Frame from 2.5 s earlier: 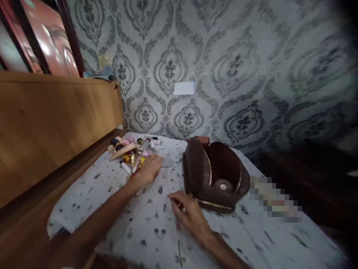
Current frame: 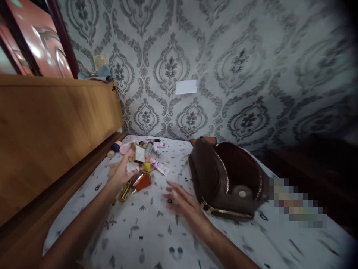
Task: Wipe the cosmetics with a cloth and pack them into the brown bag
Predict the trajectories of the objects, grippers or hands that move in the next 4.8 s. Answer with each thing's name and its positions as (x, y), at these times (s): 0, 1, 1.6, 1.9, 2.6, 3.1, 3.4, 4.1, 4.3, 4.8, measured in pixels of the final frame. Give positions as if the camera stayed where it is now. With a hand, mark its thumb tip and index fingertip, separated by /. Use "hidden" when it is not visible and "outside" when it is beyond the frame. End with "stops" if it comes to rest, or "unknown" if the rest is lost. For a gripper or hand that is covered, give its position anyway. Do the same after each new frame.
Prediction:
white wiping cloth: hidden (166, 171) (151, 194) (166, 190) (165, 185) (162, 186) (169, 191) (163, 191) (167, 191) (168, 202)
square gold compact: hidden (178, 192) (176, 194) (175, 197) (171, 204) (174, 198) (181, 190) (170, 202) (173, 200) (179, 194)
silver tube with red band: (149, 149) (169, 163) (161, 188) stops
right hand: (175, 189)/(168, 184) (187, 183)/(180, 178) (189, 184)/(176, 180) (186, 185)/(173, 183) (177, 187)/(167, 188) (187, 185)/(171, 189) (191, 183)/(178, 182) (162, 210)/(167, 187) (162, 207)/(169, 186) (168, 199)/(177, 178)

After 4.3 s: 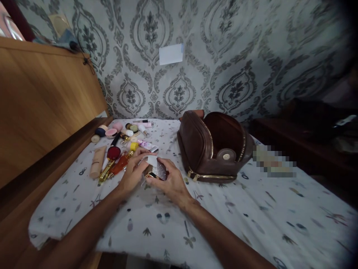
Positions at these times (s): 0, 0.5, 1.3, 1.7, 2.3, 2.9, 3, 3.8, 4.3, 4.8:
white wiping cloth: (150, 163) (151, 173) (152, 164) (159, 169) (160, 172) (160, 169) (157, 166) (151, 161) (159, 170) (151, 173)
square gold compact: (157, 171) (164, 165) (162, 169) (163, 163) (167, 159) (166, 157) (166, 157) (159, 165) (166, 160) (161, 164)
left hand: (149, 158)/(157, 158) (149, 164)/(156, 166) (142, 164)/(156, 158) (148, 169)/(164, 167) (149, 172)/(166, 173) (157, 173)/(167, 175) (152, 170)/(164, 171) (142, 163)/(152, 160) (151, 170)/(162, 171) (145, 165)/(153, 162)
right hand: (146, 178)/(153, 159) (153, 172)/(163, 151) (146, 185)/(157, 153) (151, 180)/(160, 154) (156, 177)/(162, 158) (171, 153)/(166, 154) (172, 154)/(167, 154) (166, 155)/(158, 153) (173, 152)/(169, 152) (166, 155)/(161, 158)

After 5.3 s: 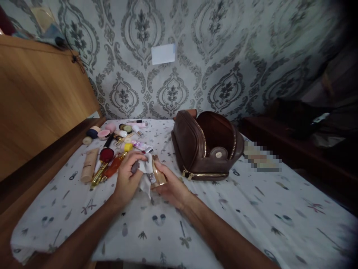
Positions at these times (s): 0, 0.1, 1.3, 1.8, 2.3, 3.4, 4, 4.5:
white wiping cloth: (146, 173) (147, 173) (142, 169) (135, 162) (146, 169) (151, 171) stops
square gold compact: (156, 173) (157, 172) (155, 169) (151, 171) (210, 118) hidden hidden (207, 136)
left hand: (141, 166)/(147, 161) (141, 167)/(148, 162) (135, 166)/(144, 159) (137, 162)/(140, 157) (144, 170)/(148, 165) (146, 169)/(153, 166) (143, 171)/(150, 166) (145, 170)/(150, 166)
right hand: (154, 161)/(148, 166) (156, 158)/(150, 164) (161, 157)/(152, 158) (166, 153)/(153, 161) (224, 102)/(216, 102) unknown

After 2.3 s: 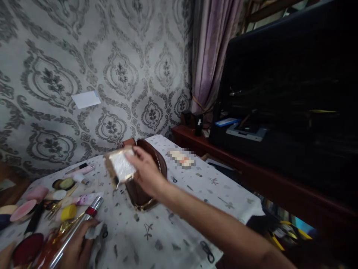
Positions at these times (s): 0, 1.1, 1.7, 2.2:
square gold compact: (121, 165) hidden hidden (141, 165)

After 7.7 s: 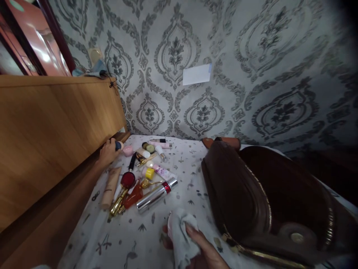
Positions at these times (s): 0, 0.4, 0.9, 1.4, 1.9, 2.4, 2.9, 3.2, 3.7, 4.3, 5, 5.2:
white wiping cloth: (181, 241) (182, 244) (194, 230) (176, 222) (192, 243) (177, 223) (174, 219) (170, 212) (171, 213) (174, 218) (184, 224) (187, 233)
round pink compact: (169, 228) (170, 229) (178, 228) (186, 228) (189, 222) (192, 216) (192, 218) (190, 218) (190, 219) (188, 219) (189, 226) (192, 223)
round navy compact: (117, 146) (121, 158) (122, 164) stops
left hand: (120, 149)/(116, 143) (124, 158)/(121, 153) (192, 254)/(201, 224) (178, 210)/(179, 203) (187, 229)/(196, 215) (179, 223)/(177, 195) (176, 218)/(174, 193) (172, 213)/(173, 192) (174, 214)/(176, 197) (176, 220)/(177, 200) (181, 231)/(190, 215) (180, 236)/(196, 230)

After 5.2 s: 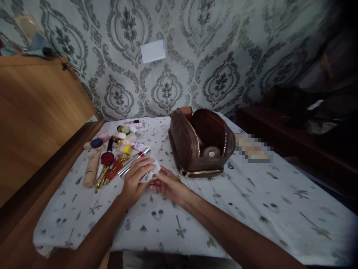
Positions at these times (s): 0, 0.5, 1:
white wiping cloth: (152, 170) (159, 176) (155, 175)
left hand: (149, 174)/(157, 166) (154, 184)/(165, 179) (150, 179)/(159, 167)
right hand: (155, 172)/(152, 169) (169, 156)/(160, 164) (160, 162)/(154, 169)

